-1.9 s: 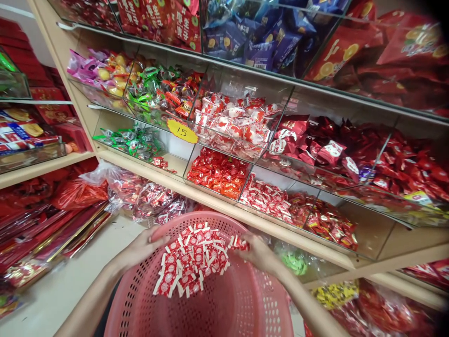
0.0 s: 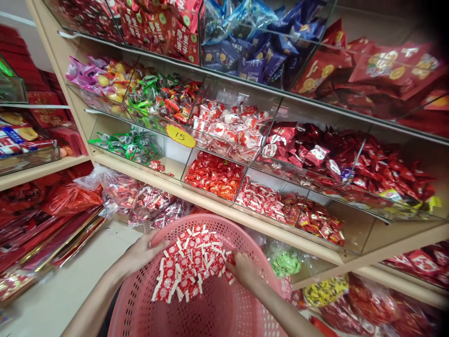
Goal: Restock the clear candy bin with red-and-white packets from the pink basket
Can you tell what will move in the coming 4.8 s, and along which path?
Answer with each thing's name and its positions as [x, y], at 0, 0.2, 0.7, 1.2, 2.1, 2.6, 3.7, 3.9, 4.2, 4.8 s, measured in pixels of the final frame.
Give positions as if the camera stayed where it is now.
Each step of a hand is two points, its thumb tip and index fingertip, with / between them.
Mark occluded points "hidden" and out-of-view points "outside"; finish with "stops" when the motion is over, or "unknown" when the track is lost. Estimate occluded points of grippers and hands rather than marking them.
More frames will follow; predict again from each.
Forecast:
pink plastic basket: [199, 284] [197, 278] [197, 274] [197, 283] [199, 290] [200, 293] [198, 291] [197, 289] [198, 285] [199, 279]
handful of red-and-white candy packets: [229, 259] [227, 258] [231, 260] [231, 255] [227, 250] [226, 260] [229, 250] [229, 250] [230, 251] [262, 191]
right hand: [232, 263]/[232, 258] [230, 262]/[229, 255] [237, 261]/[234, 262] [236, 254]/[235, 260] [227, 244]/[229, 252] [234, 256]/[233, 255] [229, 249]/[224, 246] [230, 249]/[225, 246] [232, 254]/[228, 248] [261, 191]/[264, 190]

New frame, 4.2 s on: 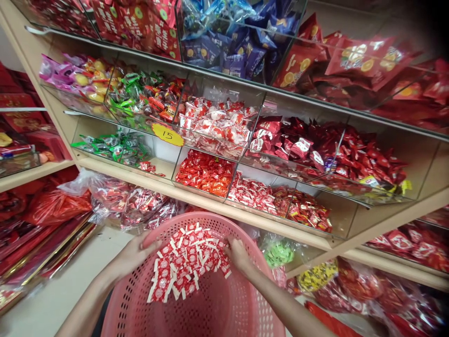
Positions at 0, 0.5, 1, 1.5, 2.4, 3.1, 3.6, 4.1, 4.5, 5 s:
pink plastic basket: [193, 283] [194, 276] [194, 273] [195, 273] [194, 269] [194, 266] stops
handful of red-and-white candy packets: [224, 247] [253, 186] [246, 191] hidden hidden hidden hidden hidden hidden hidden
right hand: [227, 250]/[223, 244] [252, 186]/[255, 185] [244, 193]/[248, 189] unknown

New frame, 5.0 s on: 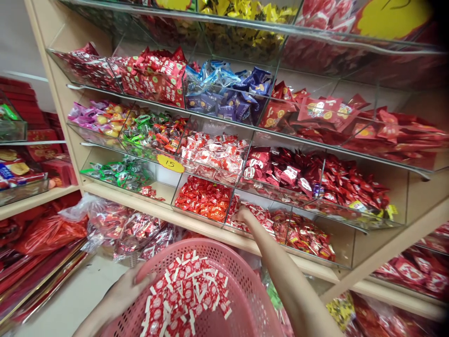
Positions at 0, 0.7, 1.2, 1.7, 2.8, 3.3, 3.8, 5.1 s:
pink plastic basket: [192, 300] [191, 301] [192, 301] [191, 302] [192, 302] [192, 303] [192, 303] [191, 316]
right hand: [231, 216]/[235, 217] [234, 217]/[240, 219] [244, 213]/[243, 209] [242, 215]/[242, 211] [244, 212]/[243, 208] [245, 209]/[244, 210] [252, 205]/[247, 208] [229, 262]/[231, 253]

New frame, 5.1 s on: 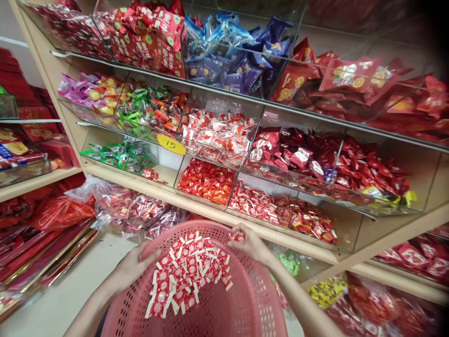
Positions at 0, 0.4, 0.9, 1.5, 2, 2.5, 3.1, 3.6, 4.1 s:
pink plastic basket: [194, 288] [194, 285] [194, 277] [193, 270] [193, 279] [192, 282] [192, 287] [192, 284] [191, 280]
few red-and-white candy packets: [237, 236] [220, 242] hidden hidden hidden hidden hidden hidden hidden
right hand: [230, 243]/[233, 235] [222, 252]/[216, 241] [223, 251]/[218, 244] [226, 252]/[215, 248] [222, 245]/[216, 241] [214, 243]/[214, 240] [220, 246]/[217, 244] [211, 242]/[206, 238] [211, 244]/[207, 238]

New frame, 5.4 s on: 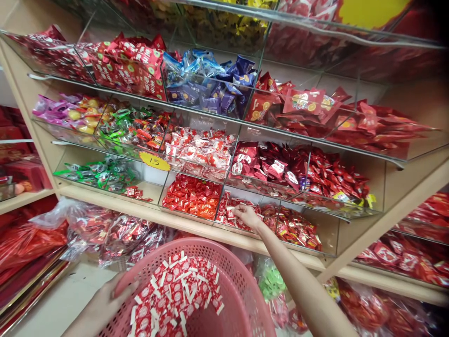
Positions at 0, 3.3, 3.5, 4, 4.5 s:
pink plastic basket: [184, 300] [185, 290] stops
right hand: [231, 210]/[233, 214] [234, 200]/[231, 200] [230, 193]/[228, 193] [222, 192]/[221, 195] unknown

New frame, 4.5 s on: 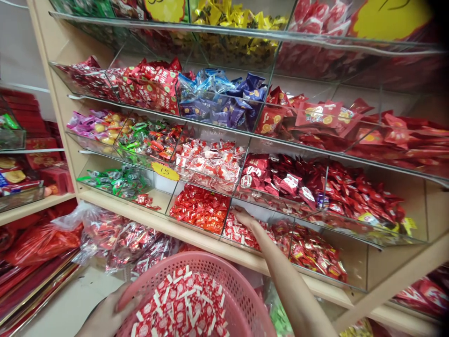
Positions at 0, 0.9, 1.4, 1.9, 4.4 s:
pink plastic basket: [187, 307] [187, 311] [187, 312] hidden [188, 322]

